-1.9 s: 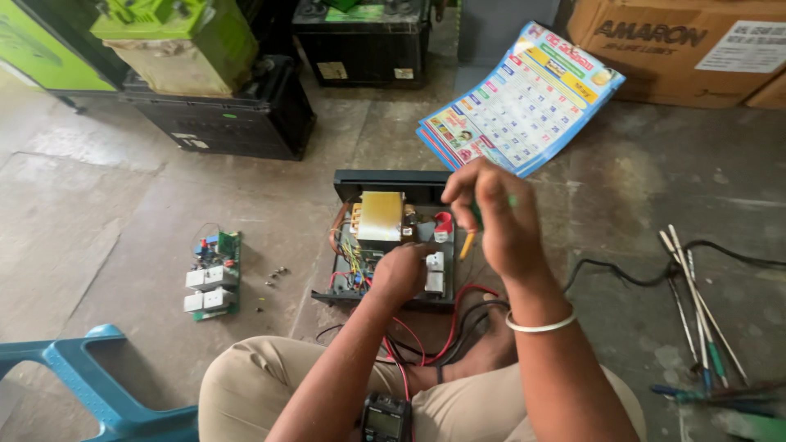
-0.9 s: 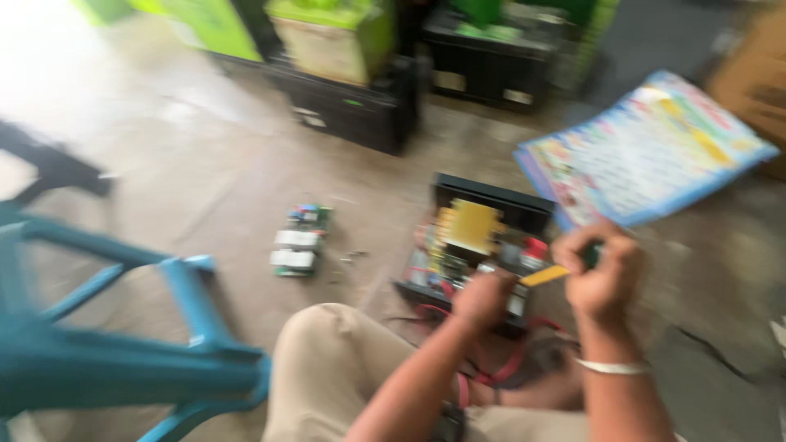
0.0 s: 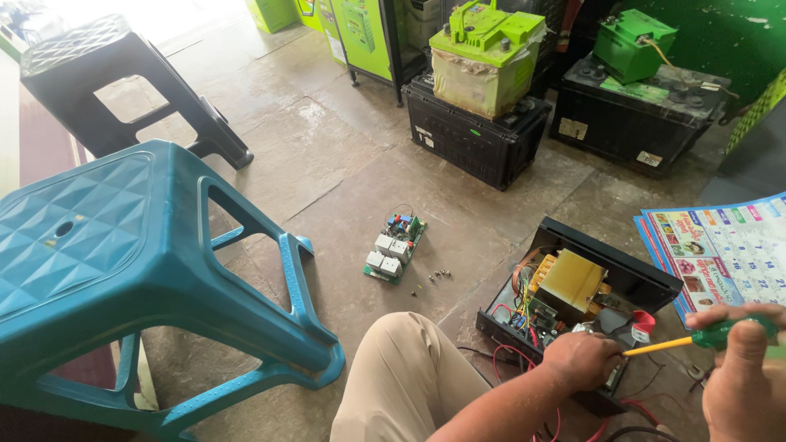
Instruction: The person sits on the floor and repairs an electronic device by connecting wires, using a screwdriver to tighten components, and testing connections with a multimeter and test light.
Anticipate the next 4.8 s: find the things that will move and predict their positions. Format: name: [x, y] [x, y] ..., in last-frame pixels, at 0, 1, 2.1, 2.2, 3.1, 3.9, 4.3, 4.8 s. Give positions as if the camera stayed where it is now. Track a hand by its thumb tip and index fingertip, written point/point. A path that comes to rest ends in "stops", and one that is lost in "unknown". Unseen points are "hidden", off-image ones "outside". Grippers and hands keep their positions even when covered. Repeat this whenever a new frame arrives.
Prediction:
screwdriver with green handle and yellow shaft: [678, 343] [670, 333] [683, 335] [679, 335] [680, 331] [694, 346] stops
left hand: [622, 363]/[618, 359] [623, 364]/[614, 360] [628, 363]/[622, 355] [626, 363]/[620, 354] [634, 369]/[633, 352] [645, 376]/[639, 365] [638, 374]/[632, 366] [627, 376]/[623, 368]
right hand: [746, 334]/[729, 321] [706, 316]/[705, 318] [656, 330]/[664, 327] [654, 329]/[664, 323] [664, 331]/[681, 316] [671, 339]/[675, 336] [679, 341]/[684, 334] [684, 341]/[681, 344]

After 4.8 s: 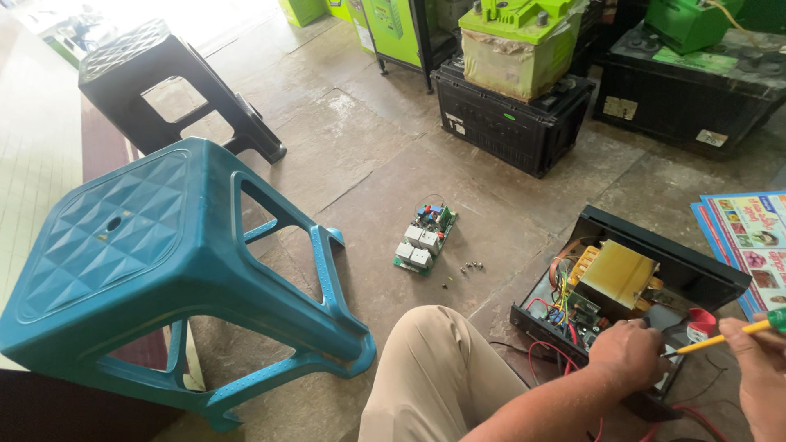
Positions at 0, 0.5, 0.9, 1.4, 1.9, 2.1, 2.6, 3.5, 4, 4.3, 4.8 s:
screwdriver with green handle and yellow shaft: [741, 331] [720, 324] [731, 339] [776, 363] outside [762, 431] stops
left hand: [665, 365]/[660, 357] [664, 365]/[656, 352] [665, 367]/[660, 355] [669, 364]/[660, 351] [663, 359]/[648, 342] [665, 353]/[649, 340] [662, 364]/[664, 357] [669, 363]/[657, 355] stops
right hand: [732, 331]/[728, 333] [731, 327]/[712, 330] [750, 315]/[720, 344] outside outside outside [771, 363]/[779, 357] [681, 368]/[692, 335] [686, 362]/[696, 335] [686, 353]/[692, 329] [686, 353]/[692, 327]

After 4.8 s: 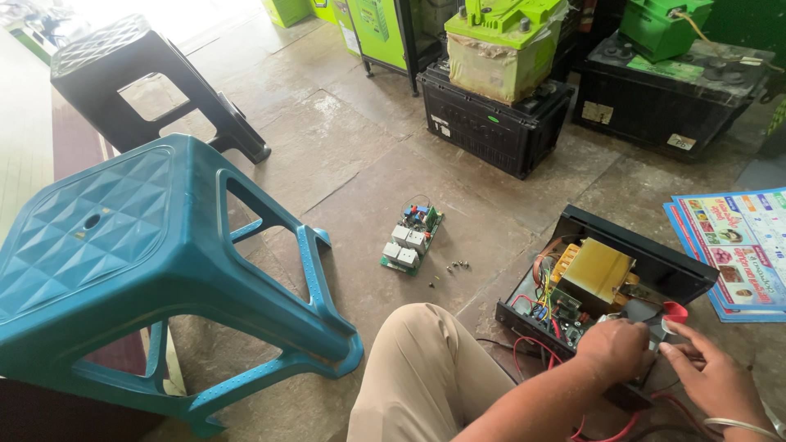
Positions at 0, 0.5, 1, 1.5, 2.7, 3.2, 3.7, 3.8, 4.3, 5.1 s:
small white switch with red wires: [672, 324] [676, 325] [672, 313] [668, 320] [650, 347] [655, 351] [649, 347] [650, 347] [639, 339] [637, 330]
left hand: [653, 354]/[638, 350] [655, 358]/[652, 351] [631, 305]/[629, 301] [627, 306]/[624, 307] [643, 350]/[634, 345] [642, 347]/[638, 346] [638, 340]/[643, 341] [636, 339]/[644, 339] [624, 328]/[630, 323] [627, 331]/[626, 325]
right hand: [666, 350]/[672, 325] [672, 349]/[676, 325] [674, 329]/[672, 313] [663, 334]/[666, 325] [642, 363]/[642, 346] [636, 343]/[650, 332] [639, 354]/[647, 348] [646, 352]/[648, 348] [636, 342]/[631, 339] [624, 335]/[628, 330]

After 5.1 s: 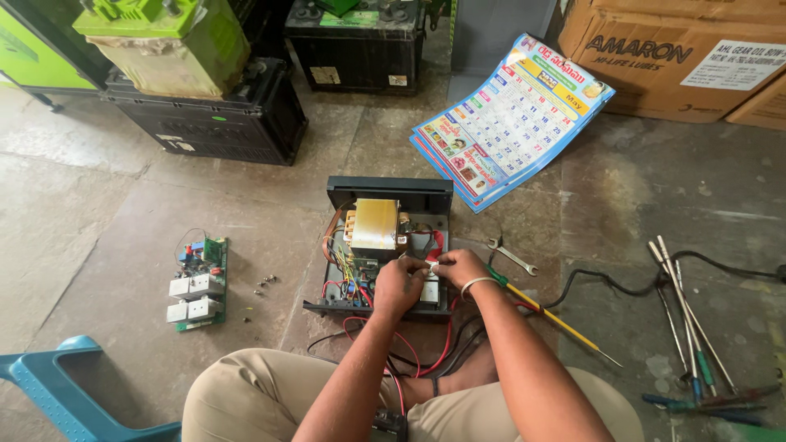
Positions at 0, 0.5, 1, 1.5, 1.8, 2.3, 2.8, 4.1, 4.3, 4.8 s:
small white switch with red wires: [432, 265] [447, 270] [454, 279] [456, 281] [455, 280] [456, 281] [454, 282] [449, 286] [448, 288] [462, 282]
left hand: [425, 271]/[424, 266] [436, 281]/[432, 277] [455, 291]/[447, 288] [451, 289]/[447, 289] [452, 289]/[447, 286] [452, 293]/[449, 287] [451, 291]/[450, 288] [462, 293]/[455, 293] [465, 295]/[455, 298] [459, 289]/[456, 284]
right hand: [434, 270]/[437, 263] [456, 268]/[453, 260] [459, 284]/[457, 276] [462, 285]/[463, 276] [461, 287]/[462, 276] [456, 283]/[459, 275] [447, 280]/[449, 276] [415, 277]/[411, 271] [407, 275]/[404, 273] [459, 283]/[457, 275]

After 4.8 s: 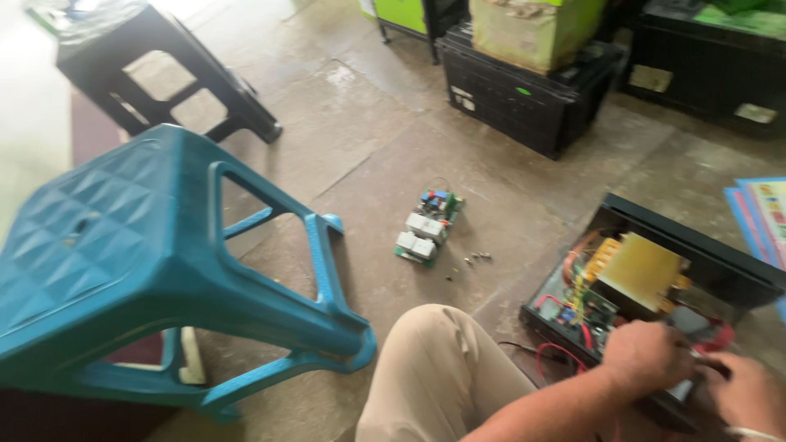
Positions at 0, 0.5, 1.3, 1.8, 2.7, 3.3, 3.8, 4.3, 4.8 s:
small white switch with red wires: [698, 356] [688, 314] [699, 311] [703, 310] [695, 308] [696, 302] [712, 304] stops
left hand: [694, 363]/[686, 354] [656, 301]/[660, 293] [603, 298]/[609, 295] [609, 302]/[608, 299] stops
right hand: [690, 354]/[689, 344] [700, 325]/[699, 319] [705, 315]/[708, 310] [708, 315]/[709, 311] [697, 309]/[707, 309] [696, 307]/[708, 300] [714, 311]/[729, 308] [704, 314]/[723, 261] [706, 314]/[739, 251]

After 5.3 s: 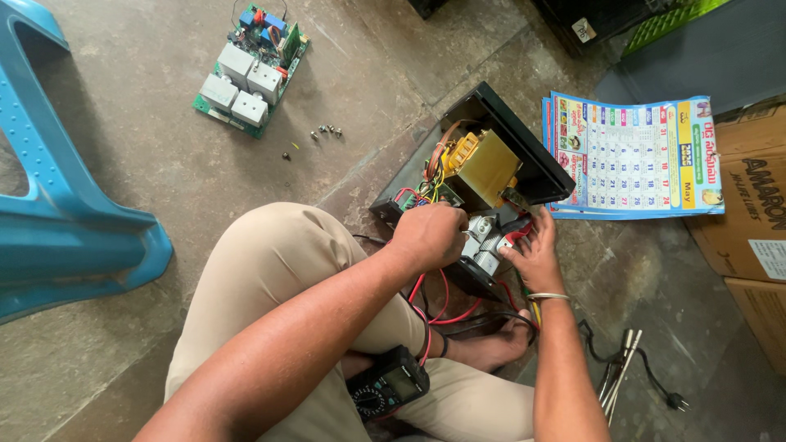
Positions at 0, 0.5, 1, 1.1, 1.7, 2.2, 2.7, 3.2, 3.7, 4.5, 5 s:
left hand: [464, 239]/[458, 233] [459, 239]/[457, 234] [459, 238]/[458, 233] [459, 238]/[458, 234] [456, 240]/[456, 236] [458, 242]/[456, 239] [457, 242]/[454, 238] [457, 242]/[454, 239] [459, 243]/[457, 241] [445, 171]/[435, 150] [328, 125]/[319, 123]
right hand: [502, 253]/[541, 209] [506, 250]/[528, 230] [507, 252]/[510, 248] [505, 251]/[510, 248] [502, 252]/[506, 249] [500, 251]/[509, 248] [502, 238]/[508, 252] [503, 245]/[508, 247] [502, 242]/[508, 251] stops

